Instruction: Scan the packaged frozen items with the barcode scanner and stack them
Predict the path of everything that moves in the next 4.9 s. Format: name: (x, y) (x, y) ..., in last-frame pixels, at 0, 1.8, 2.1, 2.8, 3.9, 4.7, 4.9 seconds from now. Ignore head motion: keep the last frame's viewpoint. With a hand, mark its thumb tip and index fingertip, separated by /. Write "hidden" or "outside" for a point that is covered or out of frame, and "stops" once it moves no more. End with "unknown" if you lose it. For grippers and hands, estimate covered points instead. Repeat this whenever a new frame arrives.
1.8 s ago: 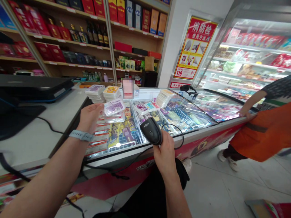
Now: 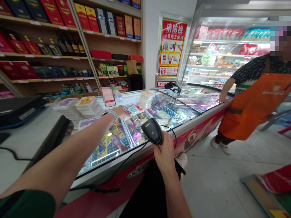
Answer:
black barcode scanner: (152, 131) (125, 132) (124, 132) (132, 126) (148, 117) stops
purple-label frozen pack: hidden (98, 121) (97, 122) (90, 114) (85, 120) (92, 121) (86, 120)
left hand: (132, 117)/(125, 109) (85, 131)/(99, 113) (84, 132)/(100, 112) (75, 120)/(90, 104) (95, 124)/(77, 113) (102, 125)/(79, 113) (120, 127)/(113, 111)
right hand: (157, 142)/(157, 132) (128, 142)/(127, 136) (128, 142)/(126, 136) (140, 136)/(136, 126) (154, 125)/(153, 116) stops

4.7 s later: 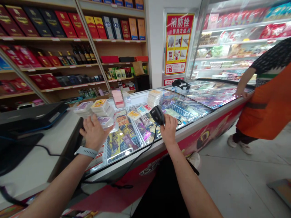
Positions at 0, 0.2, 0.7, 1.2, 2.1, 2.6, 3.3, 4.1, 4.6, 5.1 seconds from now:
black barcode scanner: (158, 116) (157, 115) (157, 116) (158, 117) (146, 128) (145, 127) (149, 123) (158, 117) stops
yellow-label frozen pack: (134, 114) (134, 114) (134, 114) (134, 119) (130, 120) (129, 120) (115, 114) (99, 117) (96, 120) (96, 120)
left hand: (114, 125)/(94, 115) (130, 126)/(123, 111) (139, 118)/(130, 111) (133, 128)/(132, 110) (124, 127)/(126, 111) (124, 127)/(126, 111) (120, 119)/(104, 106) (118, 119)/(109, 111) unknown
right hand: (164, 124)/(162, 114) (164, 123)/(163, 115) (164, 124)/(162, 114) (164, 125)/(162, 116) (158, 134)/(150, 126) (157, 133)/(149, 125) (160, 130)/(153, 120) (164, 125)/(163, 115) stops

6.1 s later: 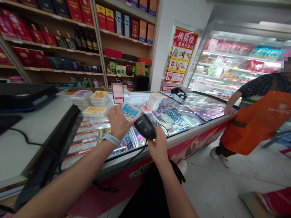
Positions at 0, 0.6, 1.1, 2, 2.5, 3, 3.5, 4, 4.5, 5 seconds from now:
black barcode scanner: (145, 127) (143, 125) (142, 126) (157, 125) (164, 123) (178, 121) (180, 121) (164, 120) (157, 120) (157, 119)
blue-label frozen pack: (130, 111) (130, 111) (130, 111) (127, 109) (96, 109) (98, 107) stops
red-label frozen pack: (145, 109) (145, 109) (145, 109) (145, 109) (145, 109) (145, 109) (146, 108) (138, 111) (136, 109) (139, 108)
left hand: (135, 116)/(122, 103) (130, 115)/(123, 103) (130, 115)/(124, 103) (133, 115)/(119, 100) (105, 110)/(88, 109) (149, 113)/(139, 111) (152, 110)/(142, 107) (137, 118)/(135, 108) (135, 113)/(134, 102) (137, 114)/(136, 102)
right hand: (151, 136)/(150, 127) (148, 134)/(148, 126) (149, 135)/(147, 126) (160, 133)/(163, 122) (167, 131)/(170, 121) (179, 129)/(182, 120) (181, 128)/(183, 119) (171, 128)/(168, 121) (165, 127)/(162, 119) (164, 127)/(161, 121)

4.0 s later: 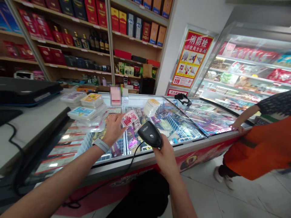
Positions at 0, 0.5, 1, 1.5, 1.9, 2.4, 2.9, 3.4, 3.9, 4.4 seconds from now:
black barcode scanner: (150, 134) (143, 133) (143, 131) (142, 132) (140, 132) (140, 132) (142, 135) (144, 136) (146, 136) (148, 137)
red-label frozen pack: (130, 118) (125, 117) (129, 116) (128, 116) (128, 115) (129, 116) (123, 113) (83, 109) stops
left hand: (126, 126)/(126, 115) (123, 121)/(122, 110) (125, 122)/(124, 110) (125, 123)/(123, 111) (125, 123)/(124, 111) (125, 123)/(124, 111) (122, 121)/(118, 107) (77, 114)/(76, 103) (112, 122)/(110, 114) (152, 118)/(144, 104)
right hand: (155, 145)/(154, 136) (151, 142)/(148, 132) (150, 142)/(147, 134) (149, 143)/(146, 134) (148, 144)/(146, 134) (148, 144)/(145, 134) (149, 144)/(147, 133) (151, 146)/(149, 136) (153, 147)/(152, 135) (155, 148)/(155, 134)

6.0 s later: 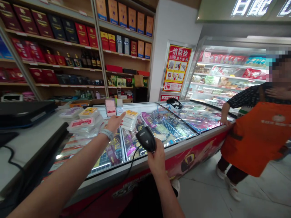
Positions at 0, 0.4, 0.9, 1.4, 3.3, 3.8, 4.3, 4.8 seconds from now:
black barcode scanner: (146, 139) (146, 139) (145, 137) (133, 136) (139, 137) (141, 136) (145, 136) (144, 137)
yellow-label frozen pack: (131, 113) (130, 114) (120, 118) (122, 121) hidden (83, 120) stops
left hand: (125, 114)/(123, 118) (124, 115)/(124, 116) (121, 125)/(119, 126) (122, 127)/(121, 125) unknown
right hand: (152, 150)/(151, 139) (152, 149)/(152, 138) (149, 147)/(149, 137) (139, 145)/(138, 137) (142, 146)/(143, 139) (143, 145)/(144, 139) (146, 145)/(148, 138) (146, 145)/(148, 138)

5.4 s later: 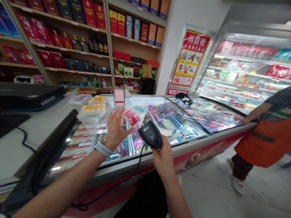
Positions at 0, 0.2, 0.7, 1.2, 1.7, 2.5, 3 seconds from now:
black barcode scanner: (150, 135) (147, 135) (143, 137) (143, 137) (143, 137) (149, 137) (151, 136)
red-label frozen pack: (130, 117) (128, 117) (129, 118) (129, 118) (129, 118) (112, 107) (95, 101)
right hand: (155, 145)/(155, 135) (153, 145)/(152, 135) (150, 147)/(147, 138) (151, 147)/(148, 138) (152, 147)/(148, 139) (155, 147)/(154, 136) (157, 147)/(156, 137)

